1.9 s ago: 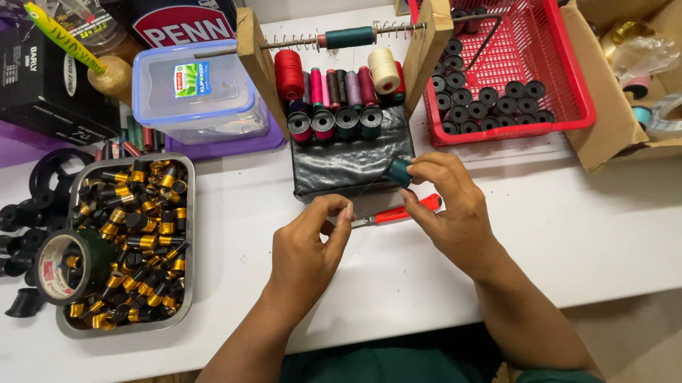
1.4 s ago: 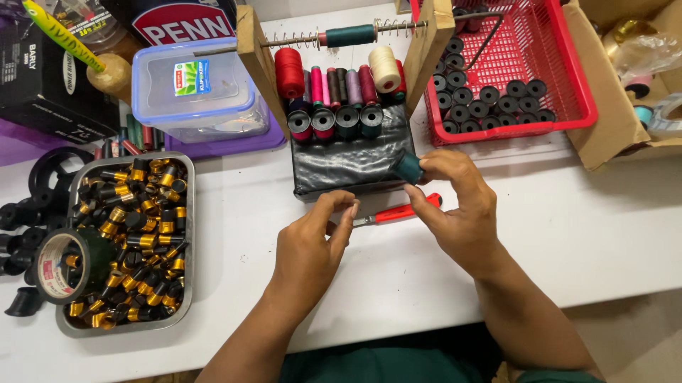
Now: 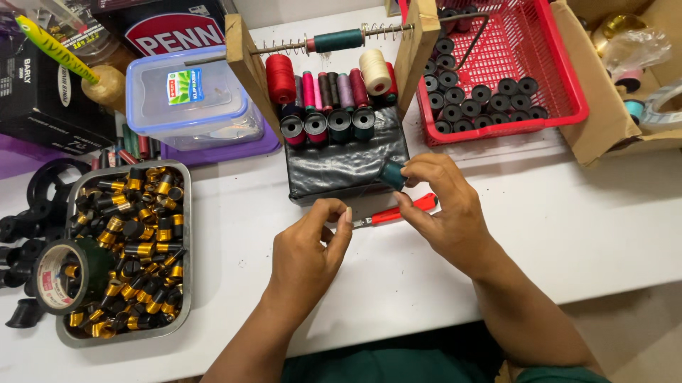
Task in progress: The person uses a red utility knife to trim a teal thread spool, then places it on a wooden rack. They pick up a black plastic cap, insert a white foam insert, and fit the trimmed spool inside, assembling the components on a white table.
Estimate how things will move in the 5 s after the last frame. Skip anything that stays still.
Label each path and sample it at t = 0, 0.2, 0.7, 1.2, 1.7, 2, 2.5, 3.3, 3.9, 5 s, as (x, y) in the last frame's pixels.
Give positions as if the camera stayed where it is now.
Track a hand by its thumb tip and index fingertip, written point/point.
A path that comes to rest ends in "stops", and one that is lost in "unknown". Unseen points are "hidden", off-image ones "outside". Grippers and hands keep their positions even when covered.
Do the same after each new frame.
black spool wound with teal thread: (393, 174) (394, 174) (399, 177) (396, 185) (369, 228) (385, 180) (391, 173) (400, 177) (392, 210) (387, 180)
left hand: (348, 216)/(348, 215) (352, 215)/(350, 207) (343, 215)/(347, 189) (343, 215)/(349, 188) (306, 193)/(310, 184) (333, 210)/(335, 210) (337, 211)/(338, 210) (345, 214)/(348, 194) (337, 211)/(342, 186) (343, 213)/(343, 207)
right hand: (398, 192)/(402, 170) (398, 195)/(408, 169) (409, 194)/(416, 167) (411, 200)/(413, 173) (381, 242)/(370, 219) (390, 196)/(389, 176) (397, 188)/(399, 171) (411, 193)/(416, 168) (407, 222)/(401, 195) (393, 198)/(395, 179)

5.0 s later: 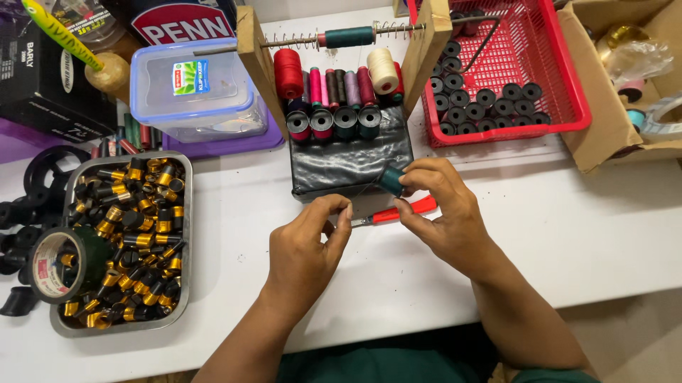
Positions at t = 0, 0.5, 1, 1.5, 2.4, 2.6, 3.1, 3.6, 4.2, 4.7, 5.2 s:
black spool wound with teal thread: (392, 180) (395, 178) (397, 176) (384, 191) (381, 210) (380, 209) (385, 200) (378, 205) (385, 198) (392, 189) (388, 192)
left hand: (348, 211)/(348, 205) (349, 210)/(351, 206) (351, 210)/(352, 207) (361, 215)/(357, 194) (368, 223)/(369, 196) (367, 222)/(368, 196) (369, 225)/(367, 189) (367, 223)/(367, 192) (369, 225)/(364, 191) (367, 220)/(371, 217) (370, 222)/(373, 190)
right hand: (397, 198)/(401, 179) (398, 198)/(406, 177) (400, 193)/(405, 174) (397, 204)/(400, 180) (390, 224)/(376, 199) (384, 226)/(375, 193) (398, 207)/(387, 183) (388, 220)/(377, 188) (391, 214)/(387, 180) (401, 197)/(400, 179) (398, 193)/(395, 175)

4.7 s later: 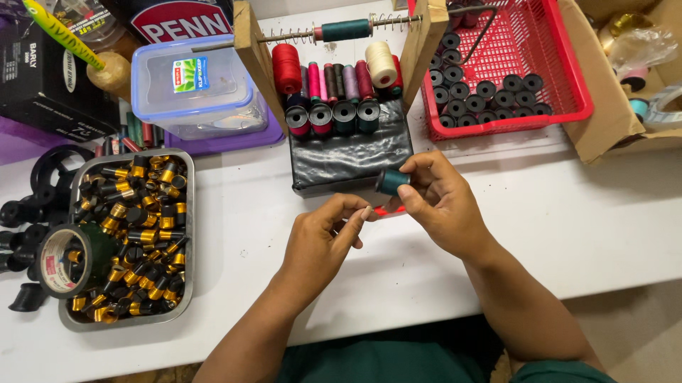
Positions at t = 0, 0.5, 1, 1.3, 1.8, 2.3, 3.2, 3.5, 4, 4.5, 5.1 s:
black spool wound with teal thread: (392, 182) (388, 185) (383, 185) (383, 188) (386, 186) (394, 181) (390, 179) (379, 191) (383, 209) (375, 197) (372, 196)
left hand: (367, 213)/(371, 210) (370, 214)/(373, 183) (371, 218)/(373, 182) (370, 219)/(374, 184) (369, 215)/(367, 197) (378, 212)/(369, 216) (365, 201)/(372, 207) (357, 197)/(365, 202) (358, 196)/(364, 200) (365, 196)/(373, 202) (369, 210)/(363, 177)
right hand: (401, 189)/(400, 172) (398, 185)/(394, 167) (392, 193)/(380, 173) (398, 183)/(378, 175) (389, 194)/(388, 169) (397, 190)/(387, 162) (396, 188)/(391, 164) (394, 196)/(386, 174) (397, 209)/(382, 189) (386, 210)/(383, 179) (383, 210)/(382, 177)

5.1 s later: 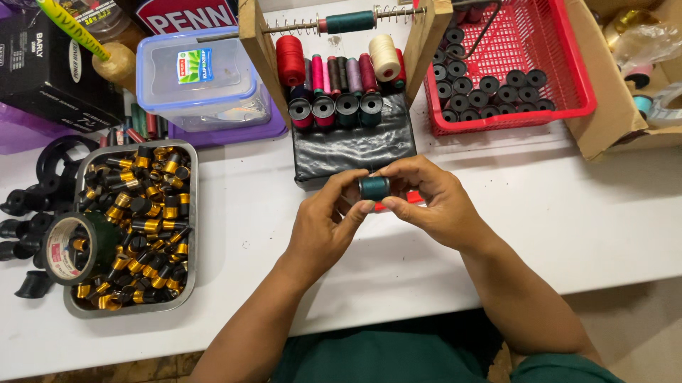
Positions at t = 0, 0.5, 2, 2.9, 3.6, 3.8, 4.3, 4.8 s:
black spool wound with teal thread: (373, 188) (375, 192) (378, 203) (371, 217) (374, 219) (372, 217) (375, 211) (373, 205)
red utility knife: (403, 200) (403, 200) (403, 200) (394, 197) (418, 186) (419, 185) (424, 184) (439, 174)
left hand: (370, 203)/(364, 170) (369, 201)/(366, 178) (374, 211)/(370, 195) (371, 231)/(368, 204) (369, 238)/(367, 206) (367, 234)/(355, 187) (366, 215)/(386, 176) (370, 216)/(372, 198)
right hand: (384, 202)/(384, 170) (377, 164)/(351, 164) (360, 106)/(398, 142) (403, 217)/(402, 201) (441, 189)/(433, 180) (445, 184)/(439, 178) (454, 181)/(451, 178) (468, 176)/(468, 165)

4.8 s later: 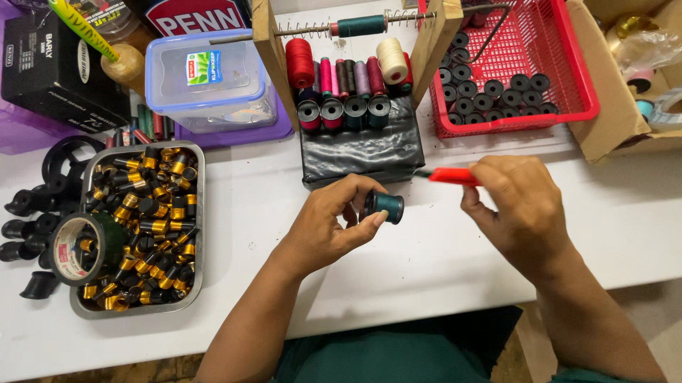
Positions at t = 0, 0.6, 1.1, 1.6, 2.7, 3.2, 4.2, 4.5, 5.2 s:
black spool wound with teal thread: (385, 206) (360, 252) (359, 221) (383, 228) (473, 111) (408, 110) (401, 104) stops
red utility knife: (450, 176) (458, 195) (390, 203) stops
left hand: (382, 217)/(384, 200) (357, 267)/(356, 206) (357, 243)/(353, 205) (379, 248)/(379, 210) (385, 244)/(385, 225) (379, 236)/(383, 222) (374, 100)/(367, 60) (375, 105)/(365, 66) (378, 112)/(368, 73)
right hand: (477, 178)/(479, 167) (472, 206)/(470, 192) (401, 210)/(398, 193) (399, 245)/(393, 209) (483, 135)/(492, 98) (414, 123)/(413, 95) (372, 43)/(378, 13) (375, 29)/(379, 17) (384, 50)/outside

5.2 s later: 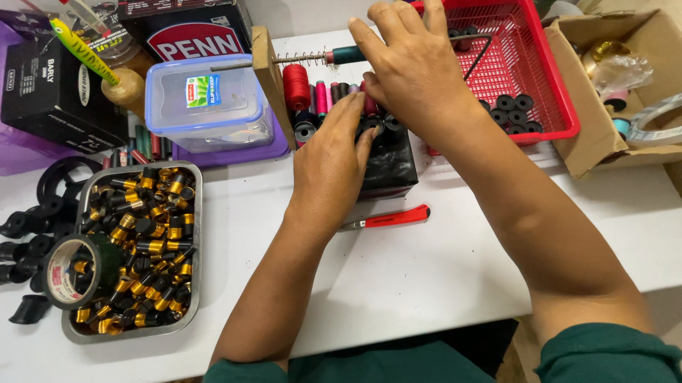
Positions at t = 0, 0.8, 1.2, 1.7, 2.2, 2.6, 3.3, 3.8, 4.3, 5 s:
left hand: (373, 132)/(362, 95) (375, 135)/(366, 101) (377, 139)/(370, 101) (376, 142)/(370, 112) (378, 143)/(370, 113) (377, 144)/(371, 114) (296, 139)/(301, 147) (249, 134)/(257, 141) (106, 129)/(113, 129) (316, 213)/(315, 215)
right hand: (376, 74)/(356, 23) (377, 81)/(375, 35) (386, 65)/(376, 49) (387, 51)/(372, 44) (374, 87)/(369, 42) (374, 82)/(363, 39) (473, 67)/(477, 61) (439, 162)/(444, 168) (459, 157)/(461, 164) (472, 160)/(471, 170)

